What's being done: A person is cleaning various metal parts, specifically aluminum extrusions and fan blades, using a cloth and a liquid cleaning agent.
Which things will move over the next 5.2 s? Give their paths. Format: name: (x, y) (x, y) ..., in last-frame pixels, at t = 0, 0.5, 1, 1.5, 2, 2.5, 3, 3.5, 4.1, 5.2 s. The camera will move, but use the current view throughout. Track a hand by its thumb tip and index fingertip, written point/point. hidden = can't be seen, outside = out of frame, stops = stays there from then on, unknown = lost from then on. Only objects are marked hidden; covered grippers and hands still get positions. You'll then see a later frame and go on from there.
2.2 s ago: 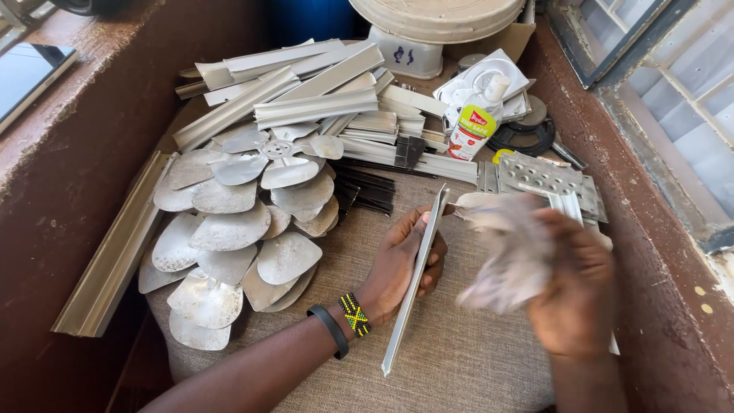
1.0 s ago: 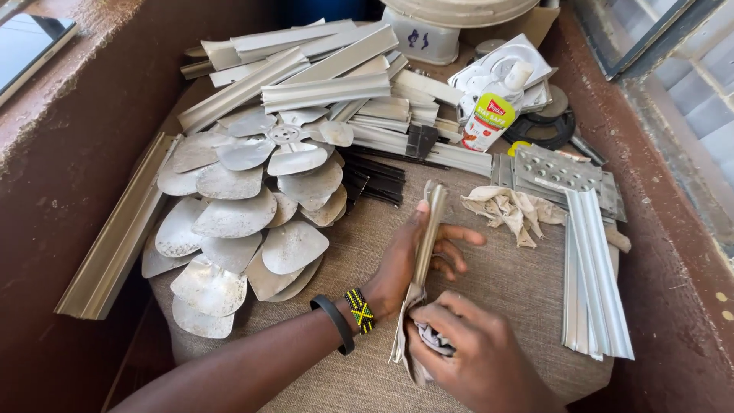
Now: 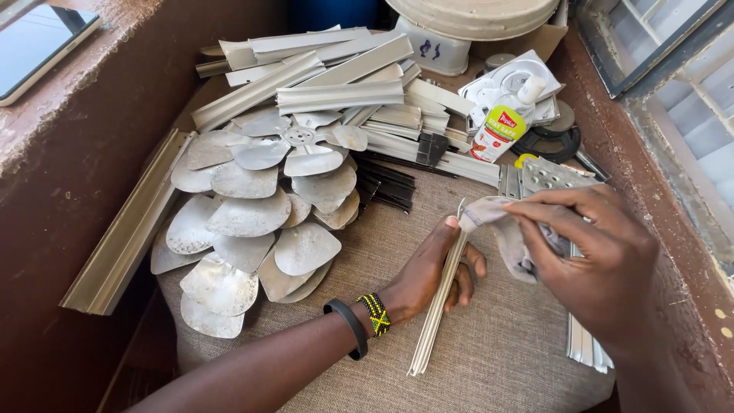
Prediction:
grey cleaning cloth: (514, 232) (480, 226) (495, 229) (492, 236) (485, 254) (485, 263) (453, 314) (493, 281) (450, 365) (489, 328)
left hand: (456, 219)/(482, 235) (462, 230)/(483, 259) (466, 226)/(491, 274) (472, 231)/(490, 265) (463, 232)/(495, 261) (455, 232)/(481, 249) (476, 232)/(491, 235) (450, 222)/(464, 240) (456, 227)/(463, 247) (463, 230)/(475, 246)
right hand: (513, 227)/(513, 209) (468, 275)/(476, 267) (491, 273)/(509, 279) (468, 314)/(479, 320) (458, 337)/(472, 332) (457, 353)/(474, 354) (430, 380)/(443, 381) (478, 299)/(483, 274) (442, 366)/(439, 347) (513, 318)/(517, 308)

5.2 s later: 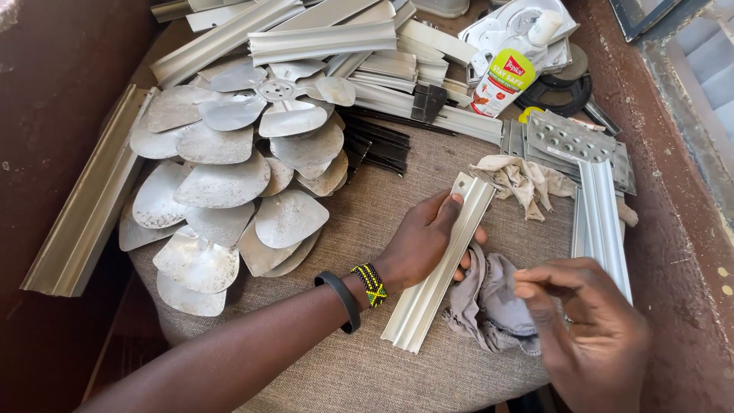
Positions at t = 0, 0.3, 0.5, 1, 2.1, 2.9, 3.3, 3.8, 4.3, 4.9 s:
ribbed aluminum extrusion: (442, 264) (439, 267) (443, 266) (438, 270) (435, 270) (436, 273) (433, 277) (433, 280) stops
grey cleaning cloth: (491, 302) (478, 298) (486, 301) (473, 291) (443, 292) (461, 300) (485, 286) (492, 248) (493, 290) (442, 336)
left hand: (462, 195)/(475, 212) (460, 198)/(474, 216) (459, 199)/(474, 216) (463, 202)/(465, 230) (462, 202)/(466, 234) (466, 215)/(464, 236) (466, 220)/(456, 244) (474, 224)/(461, 250) (472, 224)/(456, 252) (478, 236)/(466, 254)
right hand: (517, 292)/(521, 280) (463, 308)/(487, 295) (497, 310)/(528, 338) (444, 339)/(459, 349) (442, 315)/(435, 306) (422, 353)/(441, 369) (427, 336)/(437, 327) (465, 284)/(484, 291) (453, 349)/(454, 338) (425, 383)/(421, 397)

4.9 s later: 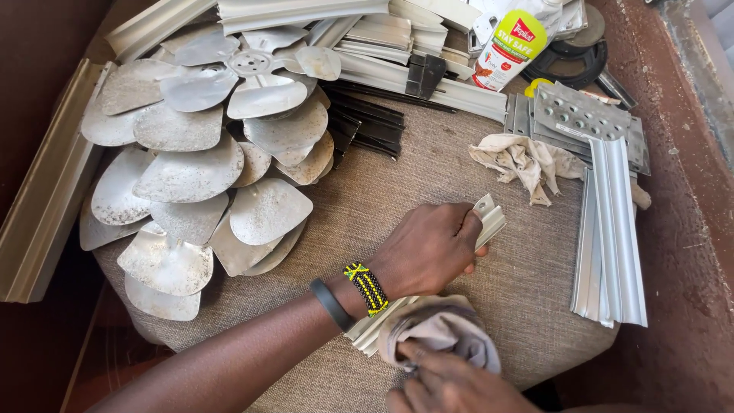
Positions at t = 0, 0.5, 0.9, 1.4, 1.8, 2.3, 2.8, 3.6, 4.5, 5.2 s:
ribbed aluminum extrusion: (429, 278) (430, 277) (435, 280) (435, 268) (441, 290) (427, 283) (434, 252) (427, 255) (423, 250) (430, 254)
grey cleaning cloth: (439, 333) (497, 247) (488, 296) (494, 231) (522, 245) (445, 307) (462, 280) (458, 264) (456, 277) (459, 342)
left hand: (480, 226)/(466, 245) (477, 215)/(457, 245) (486, 214)/(462, 241) (469, 182)/(469, 215) (471, 194)/(490, 217) (448, 175)/(485, 197) (443, 168)/(505, 200) (434, 171)/(466, 202) (425, 174)/(449, 197) (438, 170)/(466, 216)
right hand: (421, 383)/(417, 397) (468, 300)/(464, 289) (493, 285)/(488, 290) (493, 246)/(513, 203) (585, 203)/(603, 180) (442, 298)/(442, 272) (419, 302)/(430, 262) (443, 232)/(448, 221) (432, 256)/(425, 237) (465, 326)/(444, 304)

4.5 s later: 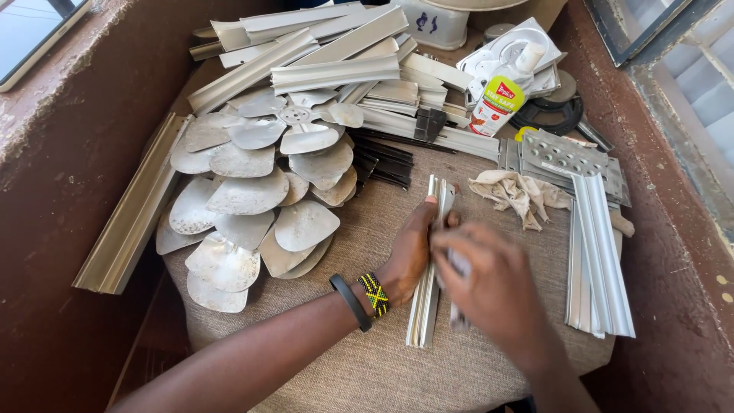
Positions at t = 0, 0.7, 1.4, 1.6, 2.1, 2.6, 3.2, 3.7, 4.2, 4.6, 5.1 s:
grey cleaning cloth: (456, 279) (460, 329) (445, 321) (432, 346) (438, 324) (484, 309) (468, 313) (469, 324) (477, 334) (489, 297) (435, 319)
left hand: (431, 199)/(451, 219) (440, 192)/(463, 230) (438, 195)/(457, 208) (439, 197)/(457, 210) (438, 198)/(464, 211) (437, 198)/(467, 198) stops
right hand: (437, 262)/(431, 246) (464, 314)/(447, 299) (426, 324)/(426, 306) (412, 338)/(414, 327) (412, 328)/(413, 312) (466, 294)/(467, 270) (464, 320)/(466, 250) (453, 315)/(455, 261) (473, 332)/(462, 301) (519, 273)/(500, 273) (439, 348)/(440, 327)

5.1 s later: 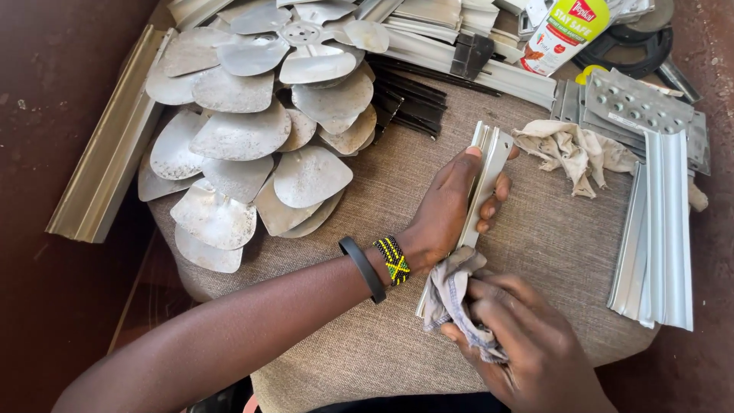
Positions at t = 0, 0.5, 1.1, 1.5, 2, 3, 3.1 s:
grey cleaning cloth: (461, 301) (440, 319) (449, 300) (455, 294) (450, 297) (454, 311) (466, 293)
right hand: (464, 335)/(466, 310) (428, 357)/(436, 331) (464, 338)/(452, 304) (476, 322)/(465, 282) (481, 321)/(467, 296) (499, 313)/(457, 287) (488, 306)/(473, 283)

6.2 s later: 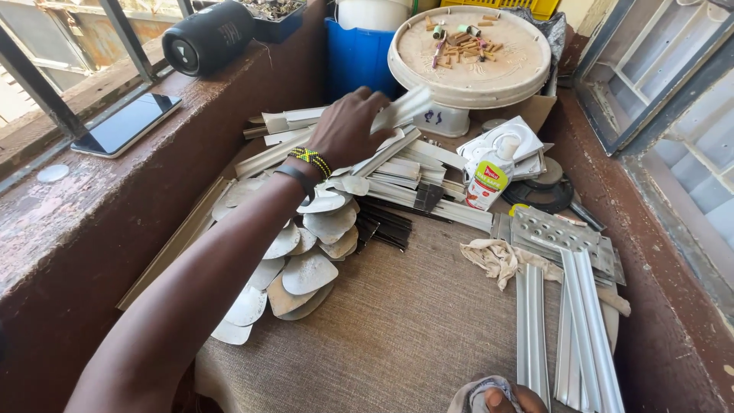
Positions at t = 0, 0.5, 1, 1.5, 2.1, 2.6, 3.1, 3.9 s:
grey cleaning cloth: hidden (489, 404) (474, 376) (488, 299) (442, 305) (451, 296) (450, 284) (441, 280)
ribbed aluminum extrusion: (384, 118) (432, 325) (397, 325) (380, 340) stops
cleaner bottle with green and red label: (491, 178) (491, 178) (491, 178) (491, 178) (491, 178) (513, 178) (543, 263) (531, 272)
left hand: (394, 133)/(388, 108) (445, 295)/(429, 307) (416, 296)/(401, 282) (473, 259)/(487, 271) (467, 268)/(467, 275) (467, 285)/(479, 260) (459, 286)/(467, 245) (460, 269)/(463, 239)

